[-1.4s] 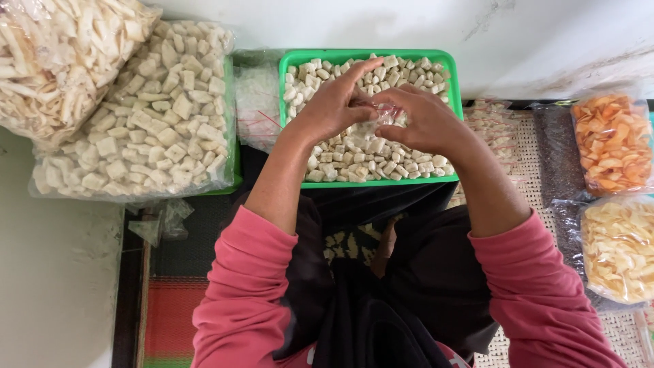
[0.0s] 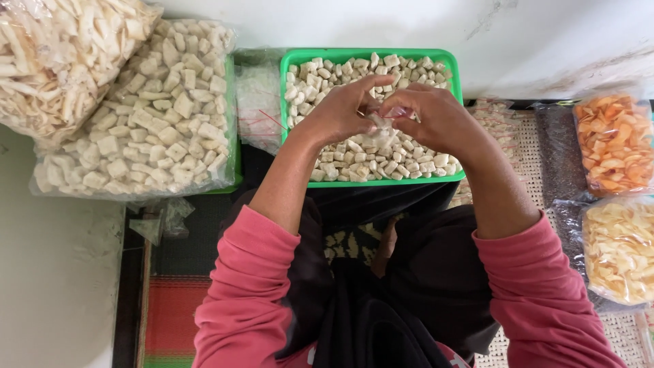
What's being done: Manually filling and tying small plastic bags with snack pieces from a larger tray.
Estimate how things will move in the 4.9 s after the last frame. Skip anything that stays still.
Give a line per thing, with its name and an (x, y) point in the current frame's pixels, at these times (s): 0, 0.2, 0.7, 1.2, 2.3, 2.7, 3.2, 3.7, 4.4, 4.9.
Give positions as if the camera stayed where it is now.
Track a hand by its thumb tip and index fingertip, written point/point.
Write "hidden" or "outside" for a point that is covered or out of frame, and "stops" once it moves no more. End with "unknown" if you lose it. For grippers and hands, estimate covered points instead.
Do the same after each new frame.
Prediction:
small clear bag of snack pieces: (383, 131) (385, 132) (386, 127) (393, 129) (554, 172) (529, 190) (511, 190) (508, 194) (507, 172) (507, 172)
left hand: (370, 130)/(392, 82) (373, 133)/(392, 84) (377, 114)/(387, 90) (388, 113)/(391, 114) (405, 112)/(411, 92) (392, 120)/(396, 97) (364, 126)/(362, 107) (335, 112)/(331, 88) (208, 38)/outside (132, 46)/(111, 12)
right hand: (395, 124)/(389, 114) (394, 123)/(392, 118) (402, 109)/(401, 104) (403, 112)/(404, 108) (574, 164)/(573, 168) (545, 181)/(544, 183) (525, 186)/(524, 188) (520, 188)/(522, 187) (453, 42)/(451, 47) (286, 126)/(257, 110)

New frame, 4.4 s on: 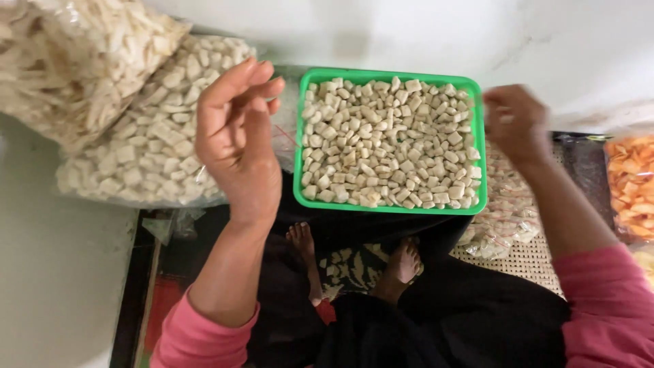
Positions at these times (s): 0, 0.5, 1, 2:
left hand: (270, 98)/(248, 65) (206, 104)/(193, 73) (226, 105)/(202, 81) (402, 100)/(408, 89)
right hand: (491, 96)/(489, 101) (317, 155)/(293, 137) (300, 130)/(303, 131) (426, 90)/(413, 91)

